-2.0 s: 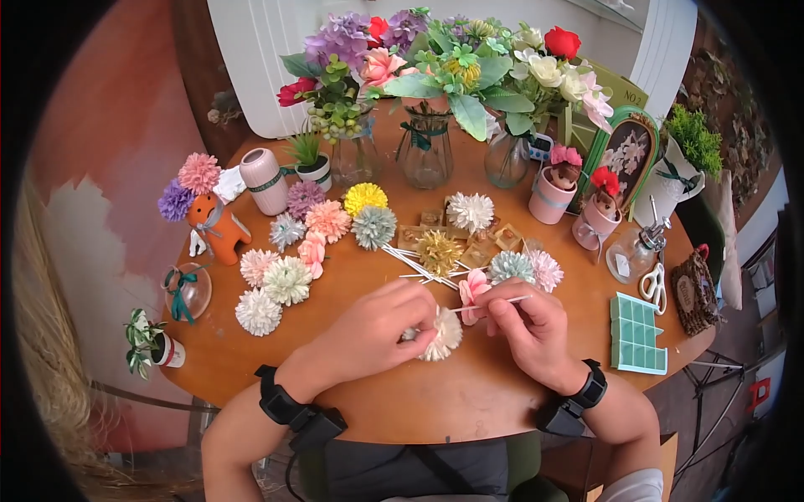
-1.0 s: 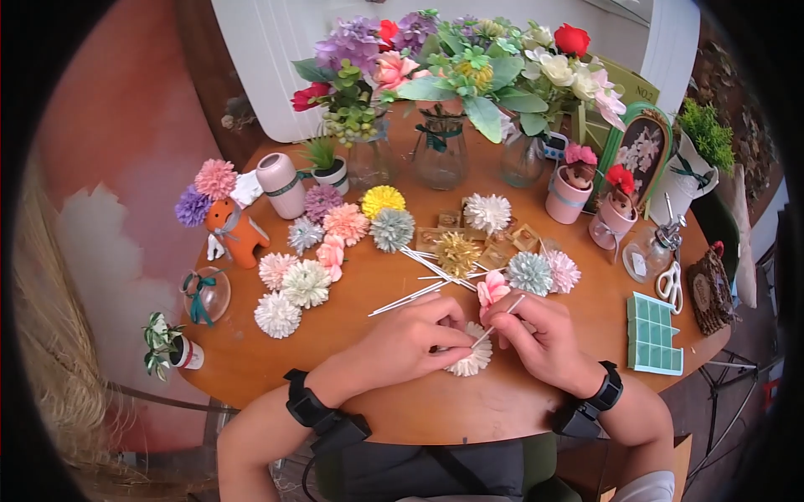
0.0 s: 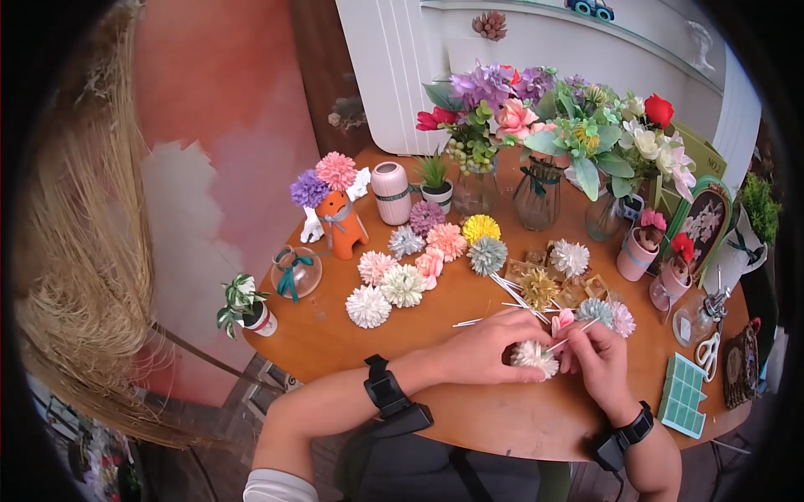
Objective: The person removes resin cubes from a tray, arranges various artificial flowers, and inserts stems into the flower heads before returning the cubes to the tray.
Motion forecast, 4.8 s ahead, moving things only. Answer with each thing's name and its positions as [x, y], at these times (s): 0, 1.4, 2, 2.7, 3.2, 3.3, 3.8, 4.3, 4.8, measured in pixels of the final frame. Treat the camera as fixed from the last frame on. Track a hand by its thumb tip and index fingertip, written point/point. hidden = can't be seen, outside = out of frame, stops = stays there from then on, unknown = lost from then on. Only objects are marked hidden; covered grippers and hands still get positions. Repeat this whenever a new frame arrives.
cream pompom flower: [534, 360] [256, 216] [285, 231] [284, 240] stops
white pompom flower: [368, 306] [368, 306] [368, 306] [439, 349] [546, 348] [544, 348] [532, 360] stops
thin white stem: [574, 334] [278, 242] hidden hidden hidden hidden hidden hidden hidden
thin white stem: hidden hidden hidden hidden hidden hidden [505, 313] [507, 305] [526, 311]
left hand: [538, 367]/[544, 348] [247, 197]/[256, 215] [312, 229]/[290, 221] [446, 336]/[439, 331] [545, 327]/[536, 332] [526, 310]/[515, 315] [488, 316]/[487, 310] [485, 315]/[482, 305] [511, 320]/[505, 313]
right hand: [568, 334]/[561, 338] [567, 331]/[560, 335] [562, 337]/[557, 337] [549, 352]/[547, 347] [543, 358]/[549, 325] [545, 357]/[552, 322] [535, 368]/[538, 345] [535, 367]/[538, 346] [536, 368]/[542, 339]

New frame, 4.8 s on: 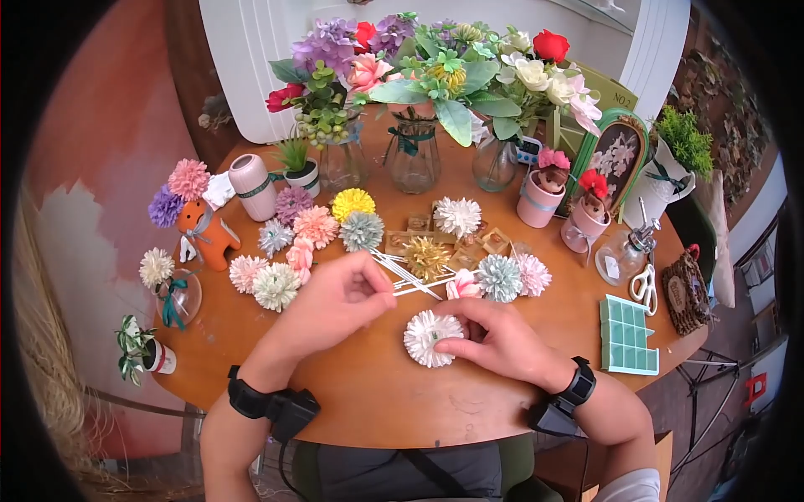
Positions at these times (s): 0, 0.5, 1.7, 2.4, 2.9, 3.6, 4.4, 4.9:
white pompom flower: [432, 339] [439, 339] [440, 346] [447, 331] [243, 280] [138, 262] [151, 295] [151, 295]
pale green pompom flower: [276, 286] [276, 286] [276, 286] [276, 286] [276, 286] [276, 286] [280, 288] [352, 308]
thin white stem: [408, 290] [494, 306] [462, 329] [483, 293] hidden hidden hidden hidden
left hand: [394, 304]/[383, 297] [433, 333]/[431, 314] [434, 348]/[436, 336] [438, 353]/[445, 317] [213, 284]/[220, 268] [115, 252]/[127, 268] [271, 312]/[261, 283] [346, 340]/[351, 322]
right hand: [439, 349]/[439, 315] [482, 309]/[477, 310] [450, 339]/[451, 333] [472, 297]/[463, 301] [470, 315]/[459, 304] [469, 323]/[457, 310] [463, 325]/[455, 313] [457, 329]/[451, 316]

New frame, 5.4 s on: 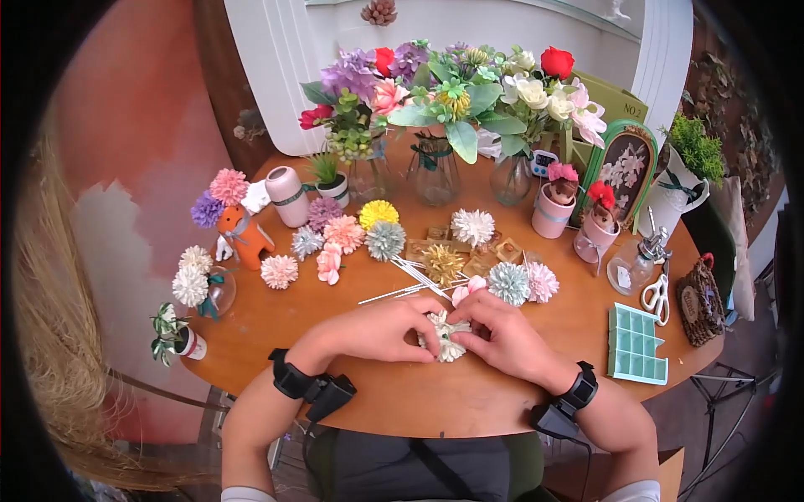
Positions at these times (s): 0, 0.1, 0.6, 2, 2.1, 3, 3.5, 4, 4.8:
pale green pompom flower: [445, 336] [445, 339] [444, 338] [440, 345] [439, 346] [446, 338] [445, 342] [452, 328] [180, 251]
thin white stem: hidden hidden [403, 288] [464, 334] [465, 333] [471, 317] [458, 325] [485, 294] hidden
left hand: [427, 361]/[438, 353] [422, 357]/[428, 351] [392, 296]/[383, 286] [439, 342]/[453, 330] [440, 343]/[450, 332] [439, 353]/[447, 332] [438, 354]/[447, 332] [438, 344]/[452, 313] [164, 238]/[179, 249]
right hand: [458, 337]/[455, 322] [457, 339]/[454, 323] [454, 339]/[453, 323] [458, 340]/[449, 315] [458, 341]/[448, 320] [472, 320]/[466, 316] [460, 328]/[453, 322] [485, 298]/[476, 296] [474, 315]/[470, 308]

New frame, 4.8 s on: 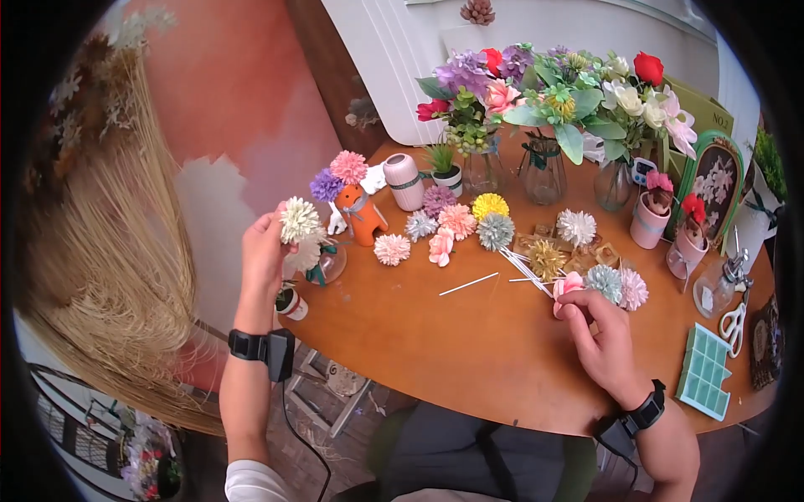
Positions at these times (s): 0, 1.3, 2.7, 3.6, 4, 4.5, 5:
pale green pompom flower: [298, 220] [315, 240] stops
light pink pompom flower: [392, 248] [392, 248] [550, 333] [535, 346] stops
thin white stem: [470, 284] [470, 284] [470, 284] [475, 292] [501, 296] [518, 311] [521, 316]
left hand: [283, 206]/[297, 217] [309, 226]/[297, 227] [535, 331]/[534, 331] [453, 292]/[454, 291] [491, 308]/[490, 305] [515, 311]/[518, 311] [519, 317]/[519, 317]
right hand: [568, 309]/[565, 302] [566, 316]/[567, 306] [550, 327]/[551, 308] [530, 352]/[528, 326] stops

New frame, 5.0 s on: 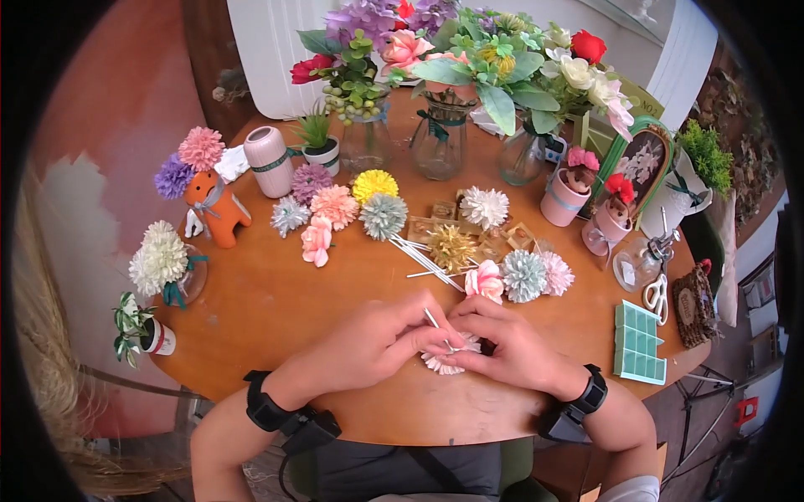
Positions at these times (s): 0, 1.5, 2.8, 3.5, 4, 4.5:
light pink pompom flower: [448, 354] [404, 226] [260, 126] stops
peach pompom flower: [333, 207] [333, 207] [331, 209] [435, 248] [381, 255] [405, 291]
thin white stem: [438, 329] [328, 220] hidden hidden hidden hidden
left hand: [438, 331]/[437, 331] [328, 206]/[369, 226] [401, 268]/[398, 264] [405, 262]/[412, 243] [369, 252]/[375, 243] [407, 297]/[407, 283]
right hand: [452, 362]/[446, 333] [410, 252]/[367, 200] [325, 205]/[323, 189] [440, 258]/[425, 243] [453, 295]/[450, 279] [454, 294]/[459, 281]

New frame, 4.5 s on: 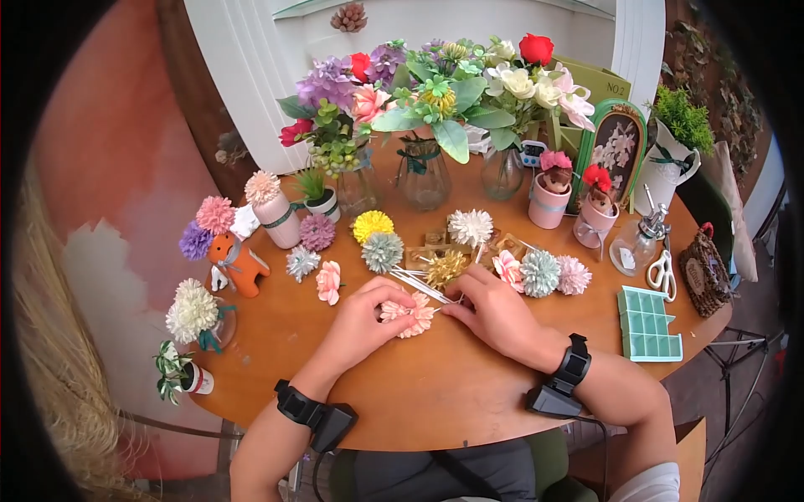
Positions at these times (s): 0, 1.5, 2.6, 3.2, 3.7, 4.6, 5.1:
peach pompom flower: [408, 314] [410, 315] [414, 314] [251, 219] [233, 173] [243, 177] [250, 187]
left hand: [410, 319]/[408, 306] [416, 321]/[422, 305] [416, 333]/[422, 294] [238, 215]/[252, 215] [209, 165]/[225, 178] [225, 161]/[239, 180] [250, 171]/[255, 186]
right hand: [451, 310]/[454, 297] [449, 308]/[450, 295] [470, 270]/[469, 268] [452, 288]/[450, 274] [451, 291]/[449, 277] stops

